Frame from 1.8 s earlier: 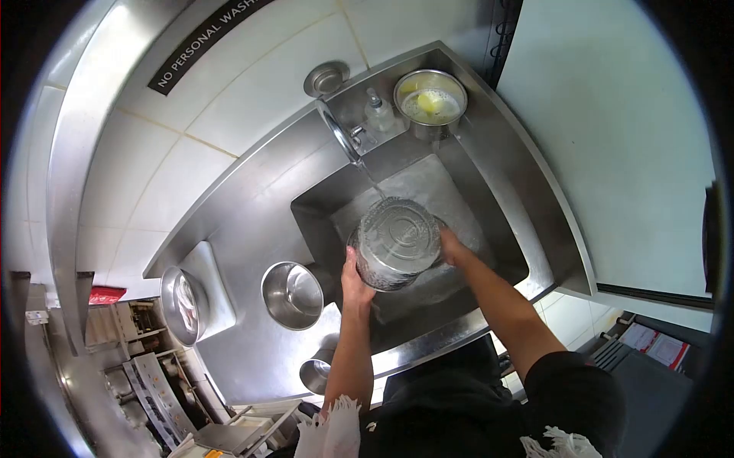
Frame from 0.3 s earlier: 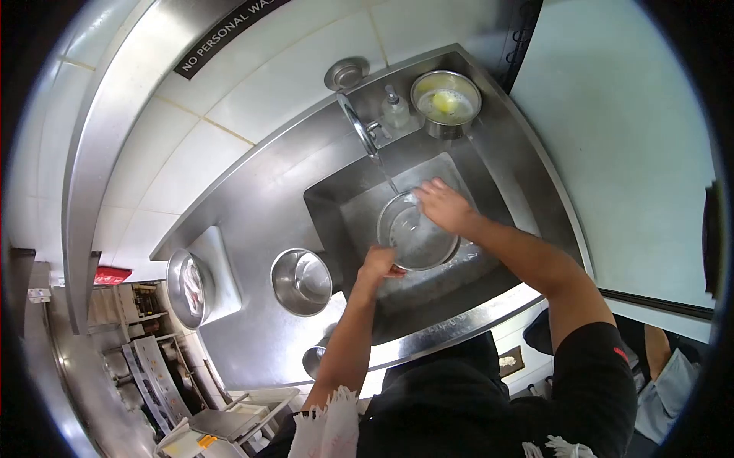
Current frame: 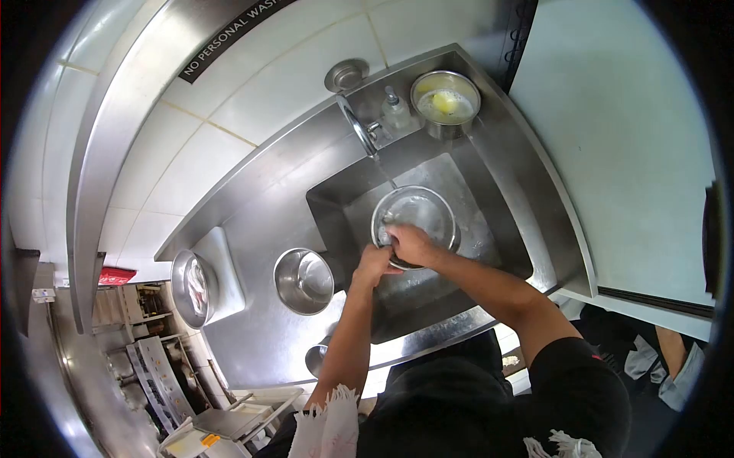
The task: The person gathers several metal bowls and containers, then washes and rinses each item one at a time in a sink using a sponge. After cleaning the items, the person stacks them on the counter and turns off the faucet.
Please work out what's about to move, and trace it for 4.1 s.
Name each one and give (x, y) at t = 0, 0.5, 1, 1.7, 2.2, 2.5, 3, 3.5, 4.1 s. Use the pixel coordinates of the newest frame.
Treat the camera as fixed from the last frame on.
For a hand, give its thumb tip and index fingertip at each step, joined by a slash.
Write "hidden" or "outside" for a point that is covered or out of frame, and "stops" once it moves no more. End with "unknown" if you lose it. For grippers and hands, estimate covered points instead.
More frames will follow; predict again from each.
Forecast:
steel pot with ringed base: (414, 227) (415, 228) (416, 232) (400, 202) (405, 196) (405, 203) (401, 212) (405, 231) (410, 242)
blue-green soapy sponge: (387, 235) (382, 231) (404, 174) (433, 94) (433, 100) (428, 72) (408, 140) (390, 203) hidden
left hand: (391, 249)/(391, 242) (385, 249)/(375, 230) (387, 252)/(376, 231) (371, 194)/(369, 186) (385, 190)/(379, 191) (383, 200)/(375, 207) (371, 214)/(365, 225) (377, 240)/(377, 238) (382, 246)/(380, 248)
right hand: (396, 241)/(390, 232) (391, 230)/(390, 228) (391, 238)/(392, 236) (442, 97)/(447, 95) (442, 98)/(442, 97) (436, 81)/(438, 77) (378, 224)/(377, 225) (387, 221)/(385, 210) (388, 245)/(389, 243)

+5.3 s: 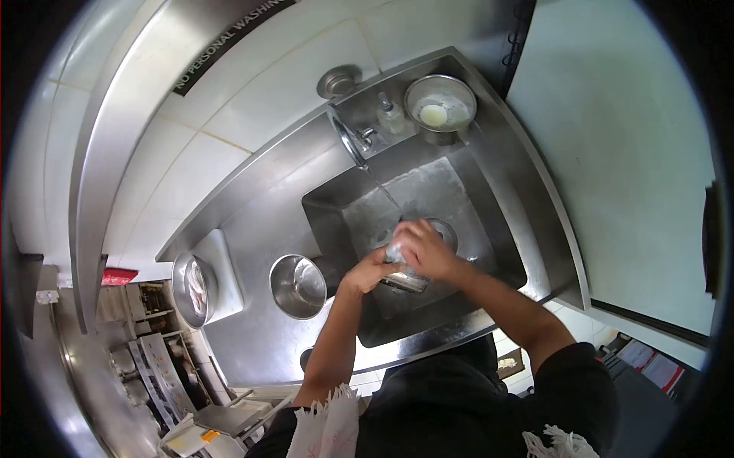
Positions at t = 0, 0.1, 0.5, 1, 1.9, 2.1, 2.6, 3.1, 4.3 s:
steel pot with ringed base: (406, 270) (409, 257) (400, 233) (396, 230) (399, 193) (393, 207) (378, 198) (404, 221) (371, 190)
blue-green soapy sponge: (396, 252) (404, 217) (441, 243) (403, 184) (437, 109) stops
left hand: (402, 268)/(405, 253) (399, 270)/(404, 255) (376, 232)/(393, 222) (376, 227)/(385, 225) (371, 168)/(374, 179) (353, 169)/(362, 184) (347, 207)/(359, 197) (383, 203)/(382, 194) (331, 194)/(326, 180)
right hand: (406, 245)/(396, 236) (412, 221)/(405, 218) (434, 242)/(433, 241) (406, 196)/(398, 193) (388, 131)/(389, 118) (374, 167)/(372, 167) (390, 162)/(386, 170) (386, 237)/(388, 231) (388, 185)/(397, 184)

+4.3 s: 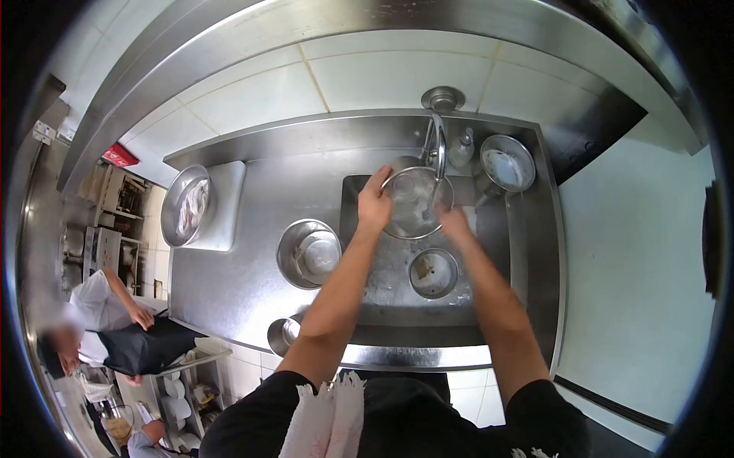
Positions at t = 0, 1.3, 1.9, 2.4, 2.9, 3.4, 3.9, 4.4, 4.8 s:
steel pot with ringed base: (415, 203) (427, 251) (441, 262) (316, 276) (315, 284) stops
shiny steel bowl: (309, 254) (309, 254) (308, 250) (274, 256) (282, 275) stops
blue-green soapy sponge: (505, 167) (505, 167) (505, 167) (505, 167) (505, 167) (493, 156) (499, 145) (454, 260) (453, 267)
left hand: (390, 187)/(391, 173) (392, 298)/(388, 293) (331, 274)/(330, 271) (297, 294)/(296, 288) (298, 307)/(298, 296) (403, 284)/(395, 272) (412, 272)/(409, 268) (405, 272)/(403, 270) (405, 276)/(403, 274)
right hand: (433, 206)/(439, 209) (448, 269)/(452, 259) (472, 274)/(487, 253) (331, 279)/(332, 284) (492, 180)/(494, 176) (503, 162)/(504, 158) (502, 156)/(509, 144) (450, 266)/(463, 256) (448, 270)/(458, 265)

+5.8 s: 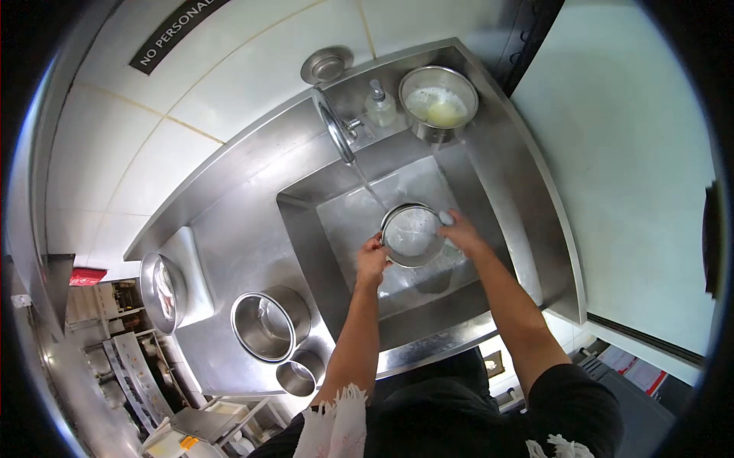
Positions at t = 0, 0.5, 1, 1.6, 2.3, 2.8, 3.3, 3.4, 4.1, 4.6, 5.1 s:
small steel canister: (412, 235) (427, 238) (392, 223) (396, 265) (372, 243) (376, 226) (384, 264) (376, 258) (381, 255) (382, 233) (376, 255)
blue-green soapy sponge: (446, 218) (451, 213) (402, 185) (388, 214) (371, 248) (401, 246) (370, 223) (360, 245) (411, 226) (412, 209) (371, 229)
left hand: (389, 250)/(382, 249) (401, 251)/(397, 249) (409, 244)/(405, 240) (381, 272)/(386, 264) (363, 244)/(378, 237) (341, 241)/(363, 229) (351, 232)/(362, 243) (345, 233)/(360, 240) (340, 245)/(357, 243) (345, 224)/(363, 223) (361, 214)/(369, 229)
right hand: (440, 230)/(447, 213) (453, 223)/(455, 204) (398, 198)/(409, 183) (406, 227)/(394, 230) (378, 252)/(370, 232) (403, 258)/(408, 234) (370, 234)/(375, 223) (366, 254)/(369, 235) (400, 235)/(402, 221) (406, 214)/(412, 206) (372, 237)/(369, 210)

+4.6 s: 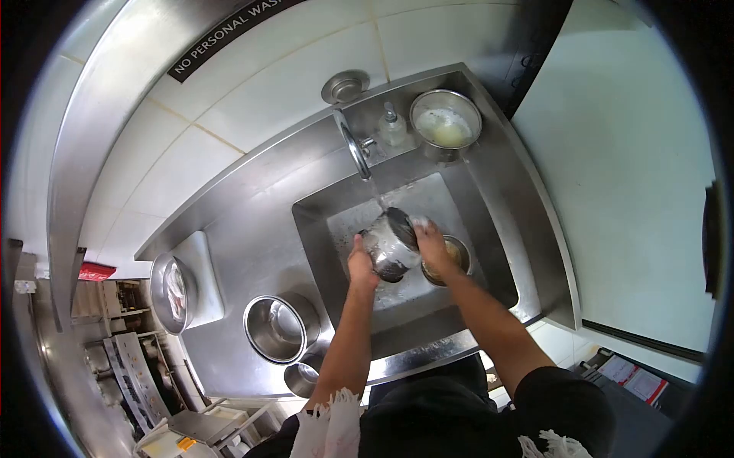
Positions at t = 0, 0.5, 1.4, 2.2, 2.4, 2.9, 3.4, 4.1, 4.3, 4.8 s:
small steel canister: (391, 244) (385, 263) (376, 238) (380, 243) (392, 238) (396, 256) (389, 217) (408, 203) stops
blue-green soapy sponge: (419, 223) (381, 240) (372, 255) (419, 261) (410, 235) (396, 242) (383, 248) (431, 115) stops
left hand: (357, 235)/(373, 234) (373, 225)/(379, 240) (350, 243)/(365, 240) (356, 254)/(367, 250) (367, 243)/(358, 236) (378, 246)/(360, 243) (370, 229)/(363, 228) (395, 193)/(368, 187) (390, 195)/(371, 192) (391, 203)/(376, 202)
right hand: (413, 227)/(419, 220) (382, 247)/(380, 222) (378, 262)/(374, 244) (419, 235)/(402, 237) (392, 238)/(395, 236) (411, 291)/(402, 281) (390, 252)/(387, 247) (434, 115)/(442, 103) (442, 127)/(440, 114) (440, 113)/(442, 113)

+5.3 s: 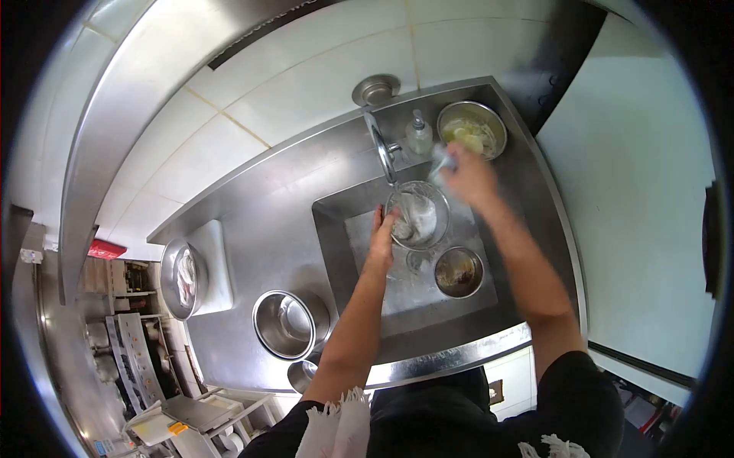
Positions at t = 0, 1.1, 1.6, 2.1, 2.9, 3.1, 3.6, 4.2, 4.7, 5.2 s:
small steel canister: (416, 215) (406, 246) (406, 251) (416, 253) (409, 249) (413, 257) (403, 258) (389, 256) (392, 233) (421, 210)
blue-green soapy sponge: (442, 161) hidden hidden hidden hidden hidden hidden (447, 247) (466, 117) (453, 130)
left hand: (393, 212)/(384, 208) (380, 241)/(371, 237) (384, 249)/(374, 241) (395, 252)/(386, 247) (381, 243)/(383, 243) (390, 247)/(380, 242) (382, 256)/(384, 260) (399, 272)/(414, 266) (390, 256)/(391, 257) (398, 214)/(391, 219)
right hand: (442, 170)/(448, 155) (399, 266)/(398, 262) (387, 262)/(389, 262) (391, 255)/(393, 254) (390, 264)/(391, 258) (412, 266)/(415, 263) (389, 272)/(394, 274) (465, 231)/(452, 228) (468, 124)/(471, 114) (463, 127)/(463, 116)

